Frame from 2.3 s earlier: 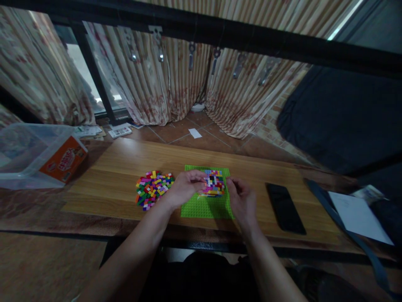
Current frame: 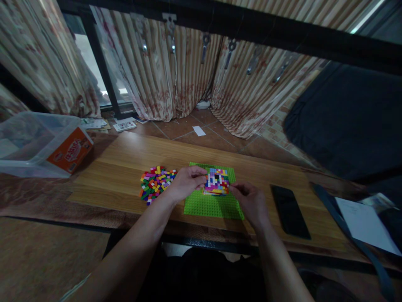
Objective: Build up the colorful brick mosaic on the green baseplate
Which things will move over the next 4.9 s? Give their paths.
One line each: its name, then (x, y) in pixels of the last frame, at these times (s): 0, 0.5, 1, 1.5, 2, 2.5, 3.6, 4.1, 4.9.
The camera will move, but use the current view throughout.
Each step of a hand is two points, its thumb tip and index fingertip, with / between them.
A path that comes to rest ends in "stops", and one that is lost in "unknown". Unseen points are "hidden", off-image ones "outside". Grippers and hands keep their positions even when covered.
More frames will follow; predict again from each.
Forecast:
left hand: (207, 180)/(208, 176) (205, 180)/(207, 176) (195, 173)/(196, 169) unknown
right hand: (229, 186)/(230, 188) (226, 185)/(227, 188) (229, 182)/(228, 188) (236, 179)/(234, 184) (233, 178)/(230, 184) (221, 183)/(219, 178) (230, 189)/(228, 187) (226, 188)/(227, 188) (227, 189)/(225, 189)

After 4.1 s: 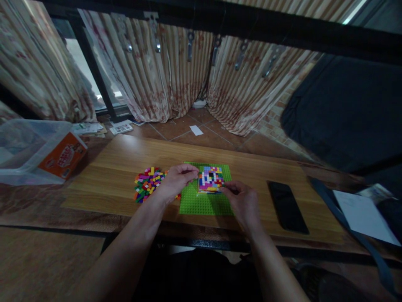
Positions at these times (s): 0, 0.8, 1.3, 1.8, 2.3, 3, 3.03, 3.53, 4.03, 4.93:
left hand: (199, 174)/(200, 173) (186, 171)/(187, 171) (166, 182)/(176, 182) (169, 183)/(174, 185) (206, 185)/(207, 187) (218, 188)/(219, 189) (217, 188)/(218, 189) (217, 186)/(218, 190) (218, 187)/(218, 190) (165, 173)/(170, 174)
right hand: (221, 186)/(222, 186) (222, 187)/(221, 187) (221, 183)/(220, 183) (220, 183)/(217, 182) (238, 176)/(234, 177) (232, 180)/(229, 179) (231, 180)/(228, 180) (221, 183)/(220, 181) (220, 183)/(220, 183) (226, 180)/(225, 182)

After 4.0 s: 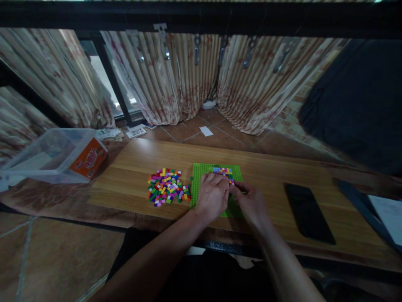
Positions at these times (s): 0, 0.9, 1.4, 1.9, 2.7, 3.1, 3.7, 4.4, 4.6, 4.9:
small white brick: hidden hidden (196, 169) (230, 180) (231, 182) (224, 186) hidden hidden hidden hidden
left hand: (228, 189)/(229, 191) (176, 174)/(180, 175) (198, 170)/(200, 173) (234, 185)/(230, 182) (215, 177)/(212, 175) (209, 175)/(207, 173) (209, 175)/(211, 170) (221, 188)/(225, 189) stops
right hand: (230, 184)/(230, 184) (237, 181)/(235, 183) (237, 177)/(235, 179) (230, 183)/(229, 181) (232, 184)/(231, 185) (226, 188)/(224, 189) (225, 187)/(229, 186) (233, 182)/(235, 182) stops

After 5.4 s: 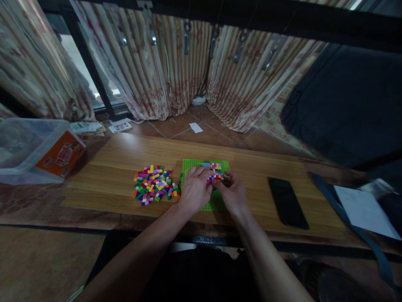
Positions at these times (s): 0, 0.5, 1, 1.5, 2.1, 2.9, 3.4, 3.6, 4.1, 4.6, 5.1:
left hand: (210, 183)/(216, 177) (210, 185)/(217, 177) (174, 179)/(180, 177) (176, 182)/(178, 185) (204, 183)/(208, 185) (209, 185)/(216, 171) (207, 184)/(217, 168) (207, 184)/(217, 169) (177, 169)/(182, 164) (179, 175)/(183, 176) (206, 181)/(204, 186)
right hand: (214, 179)/(222, 172) (213, 179)/(220, 173) (226, 172)/(227, 172) (225, 173)/(225, 173) (226, 174)/(224, 173) (221, 176)/(221, 174) (212, 179)/(218, 172) (211, 179)/(219, 171) (221, 174)/(223, 171) (221, 174)/(222, 172) (208, 185)/(204, 178)

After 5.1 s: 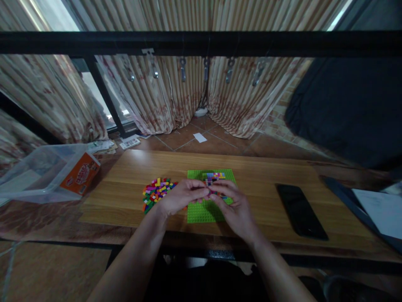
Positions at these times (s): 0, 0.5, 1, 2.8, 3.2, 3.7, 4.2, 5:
left hand: (211, 192)/(210, 197) (206, 184)/(203, 193) (206, 189)/(204, 196) (202, 175)/(201, 171) (209, 181)/(204, 171) (208, 180)/(203, 170) (210, 185)/(204, 173) (186, 196)/(188, 192)
right hand: (213, 195)/(208, 189) (218, 193)/(213, 190) (216, 193)/(213, 193) (228, 179)/(230, 171) (220, 179)/(222, 172) (217, 179)/(218, 172) (219, 185)/(220, 175) (219, 184)/(222, 176)

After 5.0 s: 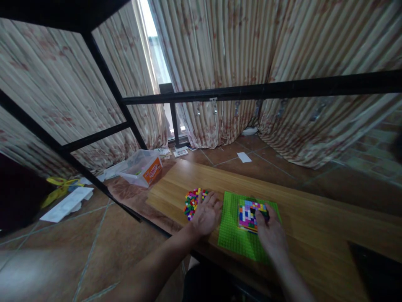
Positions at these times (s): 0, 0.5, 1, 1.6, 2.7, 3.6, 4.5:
small magenta brick: hidden hidden hidden (231, 189) (244, 195) stops
left hand: (221, 210)/(223, 207) (184, 191)/(189, 188) (190, 197)/(194, 196) (228, 190)/(233, 192) (244, 196)/(246, 201) stops
right hand: (258, 210)/(264, 203) (258, 208)/(267, 205) (257, 207)/(266, 204) (275, 201)/(273, 198) (248, 197)/(241, 196) (247, 198)/(241, 198) (247, 199)/(241, 199)

